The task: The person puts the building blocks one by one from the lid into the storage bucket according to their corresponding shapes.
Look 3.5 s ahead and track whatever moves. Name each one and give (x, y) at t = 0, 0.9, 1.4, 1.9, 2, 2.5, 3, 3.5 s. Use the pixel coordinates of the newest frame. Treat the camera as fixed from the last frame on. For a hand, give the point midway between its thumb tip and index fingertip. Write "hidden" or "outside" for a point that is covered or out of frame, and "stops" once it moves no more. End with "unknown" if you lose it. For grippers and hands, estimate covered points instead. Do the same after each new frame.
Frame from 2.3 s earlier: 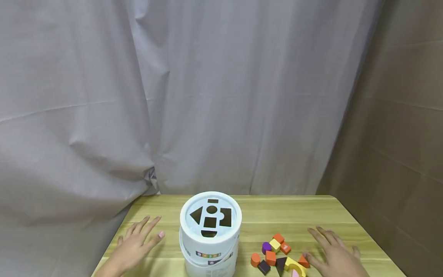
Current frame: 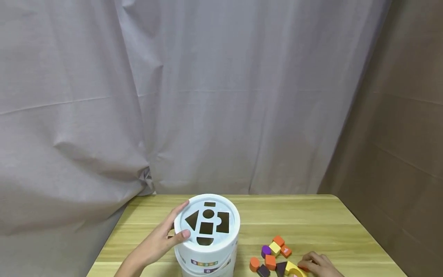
yellow arch block: (295, 270) (292, 269) (291, 270) (302, 269) (302, 265) (289, 247) (276, 234) (263, 225)

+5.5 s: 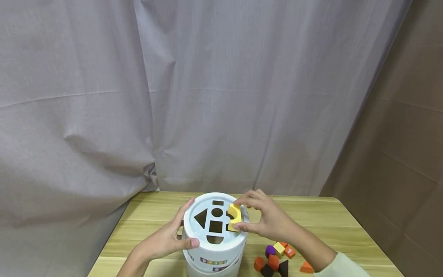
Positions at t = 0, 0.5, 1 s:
yellow arch block: (235, 217) (230, 228) hidden
right hand: (241, 215) (241, 215) (258, 215)

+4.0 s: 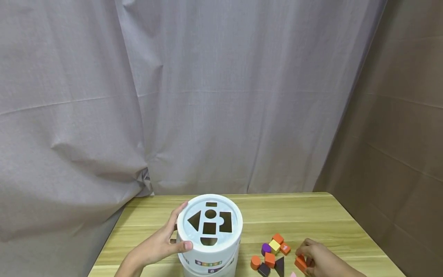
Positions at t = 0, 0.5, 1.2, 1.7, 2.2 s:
orange triangular block: (301, 264) (299, 260) (287, 244) (278, 235) (271, 229)
right hand: (306, 263) (303, 259) (293, 244) (284, 233) (280, 225)

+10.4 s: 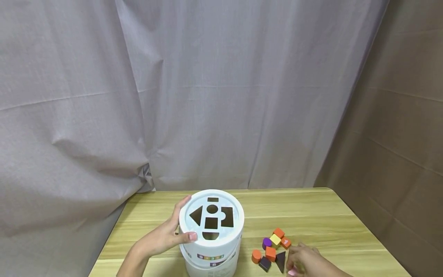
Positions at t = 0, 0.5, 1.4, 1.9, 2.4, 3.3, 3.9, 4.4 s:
pink semicircular block: (293, 273) (288, 262) (278, 239) (260, 226) (240, 224) (220, 227) (208, 232) hidden

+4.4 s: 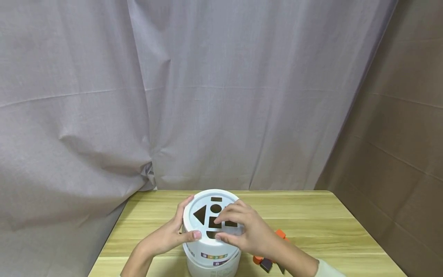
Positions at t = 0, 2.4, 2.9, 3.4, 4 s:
dark purple triangular block: (282, 269) hidden hidden (283, 256) hidden

